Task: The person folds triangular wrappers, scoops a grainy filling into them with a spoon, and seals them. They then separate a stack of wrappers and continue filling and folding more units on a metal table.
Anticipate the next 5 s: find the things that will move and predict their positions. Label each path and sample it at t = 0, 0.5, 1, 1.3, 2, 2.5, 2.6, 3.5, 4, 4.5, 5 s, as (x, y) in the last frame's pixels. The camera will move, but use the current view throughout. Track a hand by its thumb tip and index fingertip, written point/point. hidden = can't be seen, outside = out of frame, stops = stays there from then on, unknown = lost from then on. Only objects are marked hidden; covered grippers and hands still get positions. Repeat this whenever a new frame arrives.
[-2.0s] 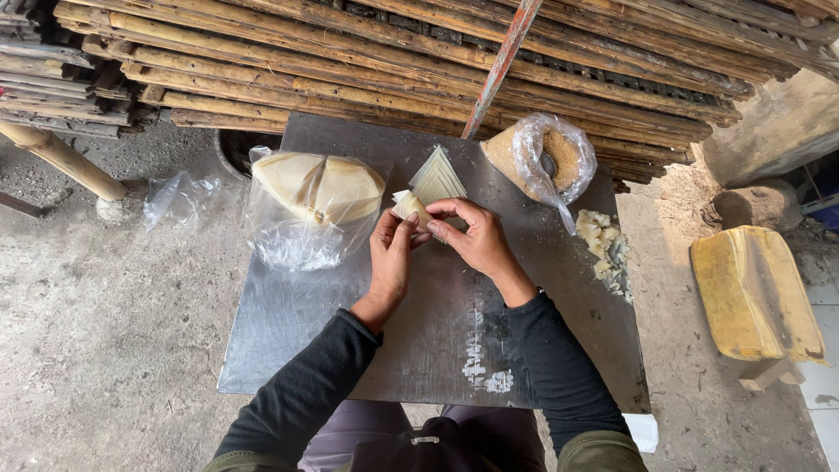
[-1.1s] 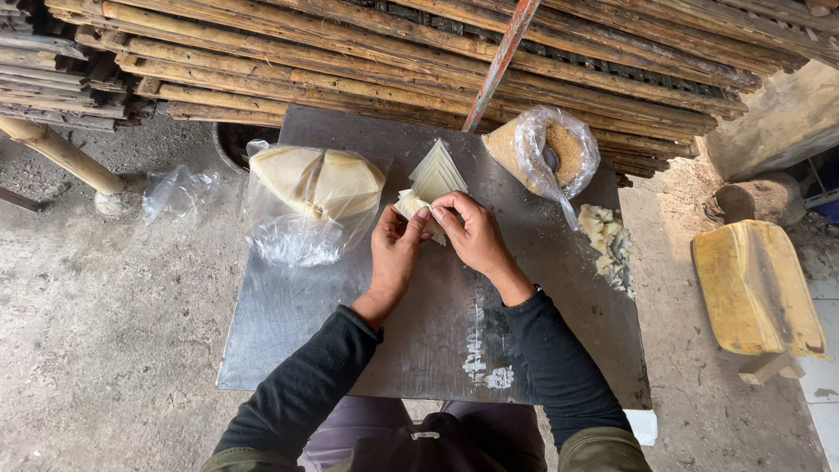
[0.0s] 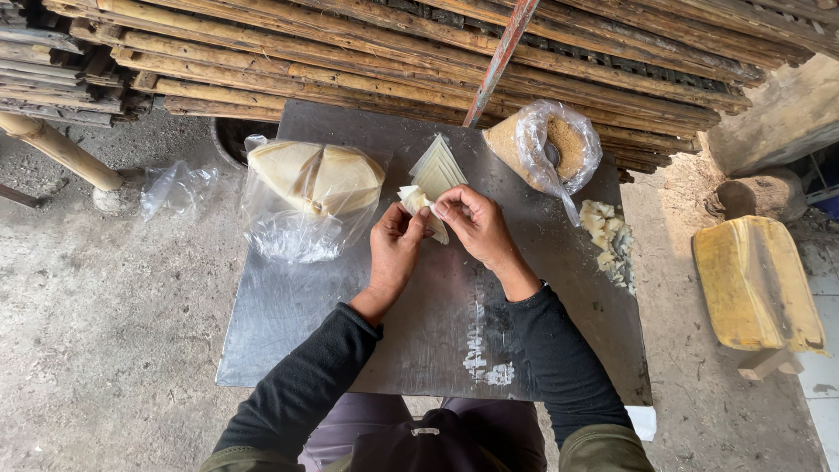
small stack of triangular wrappers: (419, 207) (423, 207) (421, 206) (423, 206) (417, 200) (379, 190) (379, 188) (382, 189) (385, 190) (406, 194) (388, 192)
left hand: (425, 210)/(427, 213) (426, 211)/(429, 214) (427, 211)/(428, 216) (428, 211)/(431, 213) (417, 205)/(421, 204) (376, 191)/(381, 187) (375, 191)/(381, 189) (379, 192)/(384, 188) (384, 193)/(387, 188) (412, 203)/(414, 204) (387, 194)/(390, 194)
right hand: (438, 206)/(439, 206) (443, 197)/(444, 203) (439, 203)/(440, 208) (447, 197)/(447, 205) (443, 202)/(441, 199) (458, 187)/(454, 181) (448, 200)/(441, 190) (428, 218)/(423, 207) (430, 218)/(427, 204) (426, 212)/(428, 202) (474, 185)/(475, 180)

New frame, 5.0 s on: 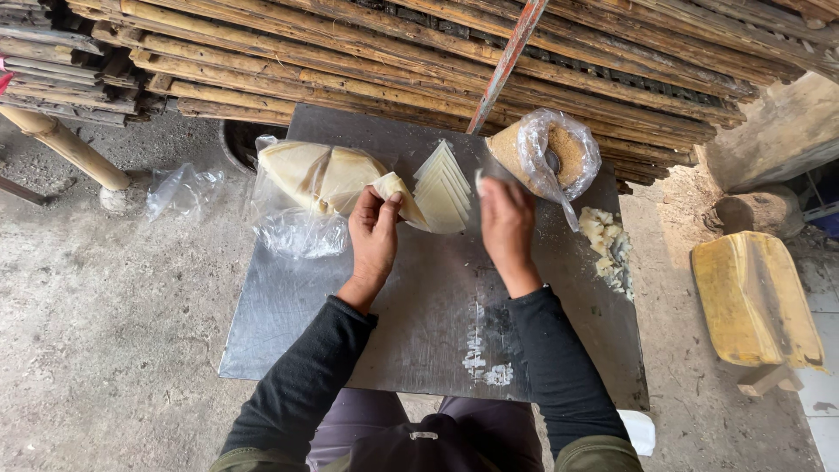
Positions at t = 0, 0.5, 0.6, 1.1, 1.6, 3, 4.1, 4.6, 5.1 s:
small stack of triangular wrappers: (396, 194) (398, 195) (400, 195) (402, 197) (422, 195) (388, 194) (395, 197) (419, 204) (425, 205)
triangular wrapper: (477, 184) (438, 207) (438, 207) (436, 210) hidden hidden hidden hidden hidden
left hand: (395, 196)/(398, 197) (397, 197)/(400, 197) (397, 195)/(400, 199) (400, 197)/(403, 196) (417, 201)/(427, 200) (382, 191)/(388, 193) (389, 193)/(394, 197) (422, 211)/(425, 208) (431, 214)/(427, 210)
right hand: (479, 191)/(480, 185) (439, 230)/(426, 224) (437, 233)/(425, 227) (431, 236)/(429, 231) (430, 222)/(440, 199) (446, 225)/(440, 213) (433, 229)/(432, 221) (438, 222)/(443, 208) (437, 223)/(440, 214)

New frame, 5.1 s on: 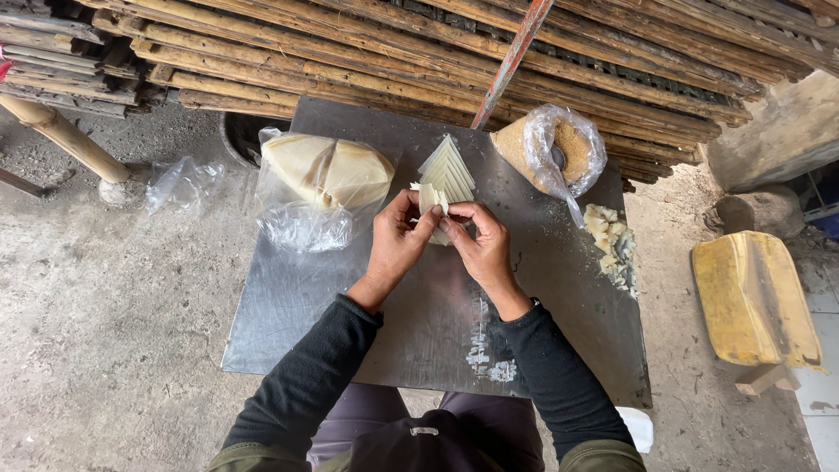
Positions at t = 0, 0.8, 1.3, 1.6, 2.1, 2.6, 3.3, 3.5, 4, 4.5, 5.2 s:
small stack of triangular wrappers: (431, 201) (434, 202) (435, 207) (435, 209) (403, 186) (403, 186) (424, 196) (437, 202) (398, 181) (400, 183) (434, 204)
triangular wrapper: hidden hidden (452, 204) (462, 209) (439, 221) (441, 223) (437, 234) hidden hidden hidden hidden
triangular wrapper: hidden hidden hidden hidden hidden hidden hidden hidden (450, 228) (437, 230) (439, 244)
left hand: (437, 209)/(432, 206) (441, 213)/(433, 207) (438, 209)/(435, 206) (438, 209)/(435, 206) (403, 185)/(400, 183) (404, 186)/(401, 184) (427, 198)/(424, 195) (446, 213)/(442, 211) (398, 178)/(399, 181) (400, 181)/(401, 181) (431, 204)/(434, 203)
right hand: (443, 219)/(446, 210) (452, 216)/(450, 213) (464, 206)/(459, 205) (465, 205)/(463, 200) (447, 230)/(439, 221) (435, 247)/(428, 237) (451, 220)/(456, 207) (450, 221)/(451, 207) (453, 224)/(452, 217) (435, 250)/(430, 238) (458, 223)/(462, 205)

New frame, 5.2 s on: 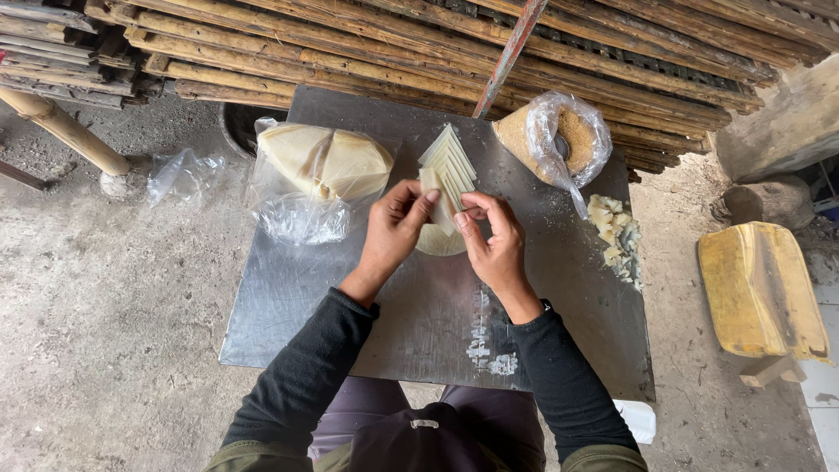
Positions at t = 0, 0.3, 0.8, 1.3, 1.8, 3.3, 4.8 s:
small stack of triangular wrappers: (435, 197) (450, 200) (442, 203) (446, 206) (443, 207) (407, 181) (406, 182)
triangular wrapper: hidden hidden hidden hidden (460, 210) (439, 238) hidden
left hand: (433, 197)/(436, 195) (443, 204)/(447, 204) (451, 209)/(441, 208) (452, 212)/(442, 214) (446, 209)/(441, 212) (411, 181)/(410, 180) (409, 178)/(407, 178)
right hand: (460, 216)/(464, 197) (454, 219)/(455, 201) (461, 215)/(458, 213) (464, 214)/(460, 214) (465, 216)/(462, 210) (435, 255)/(438, 246) (445, 259)/(438, 247)

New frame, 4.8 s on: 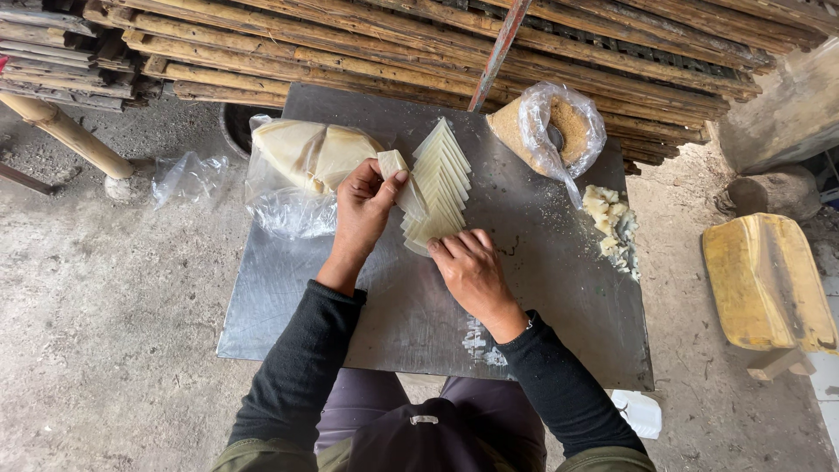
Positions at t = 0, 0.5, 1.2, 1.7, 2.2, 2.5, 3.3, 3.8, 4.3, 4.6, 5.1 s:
small stack of triangular wrappers: (400, 177) (403, 178) (443, 222) (399, 173) (402, 176) (415, 181) hidden hidden hidden hidden hidden
triangular wrapper: hidden hidden (467, 220) (434, 241) (434, 246) (433, 257) (433, 257) hidden hidden hidden hidden
triangular wrapper: hidden hidden hidden hidden hidden hidden (473, 213) (433, 256) (433, 259) (433, 261) (429, 266)
left hand: (403, 174)/(401, 174) (406, 176)/(405, 176) (445, 214)/(445, 211) (399, 169)/(400, 169) (402, 171)/(402, 172) (408, 176)/(416, 175) (391, 166)/(420, 182) (369, 160)/(402, 173) (378, 160)/(406, 175) (405, 169)/(413, 182) (426, 272)/(420, 195)
right hand: (440, 253)/(433, 242) (429, 264)/(432, 250) (473, 217)/(468, 210) (442, 252)/(436, 241) (431, 269)/(427, 262) (436, 258)/(438, 246) (491, 211)/(490, 203) (442, 271)/(438, 262) (435, 284)/(428, 276) (435, 287)/(428, 278) (427, 295)/(427, 280)

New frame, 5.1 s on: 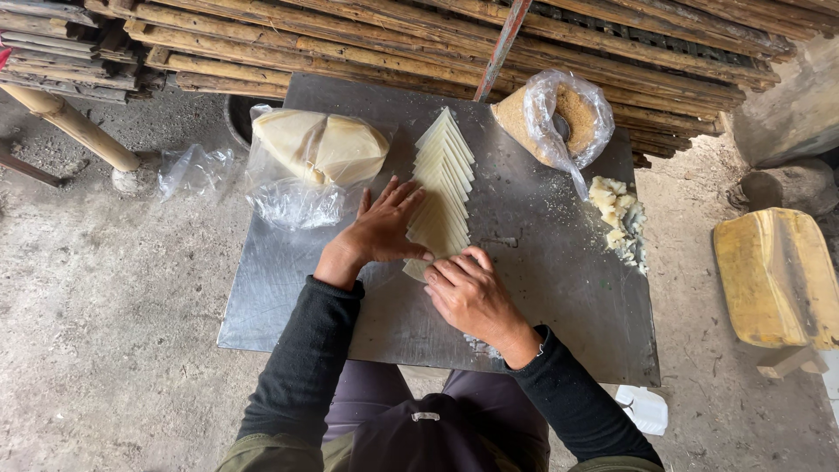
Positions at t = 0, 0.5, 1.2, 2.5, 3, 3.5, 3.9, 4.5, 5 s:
left hand: (429, 266)/(423, 188) (419, 241)/(413, 201) (420, 250)/(414, 212) (417, 250)/(410, 213) (417, 252)/(410, 214) (418, 250)/(412, 212) (418, 252)/(419, 215) stops
right hand: (429, 288)/(429, 274) (427, 294)/(431, 277) (661, 244)/(650, 204) (649, 237)/(633, 203) (658, 239)/(631, 227) (490, 257)/(469, 240) (477, 242)/(437, 227) (477, 226)/(453, 204) (475, 224)/(434, 219)

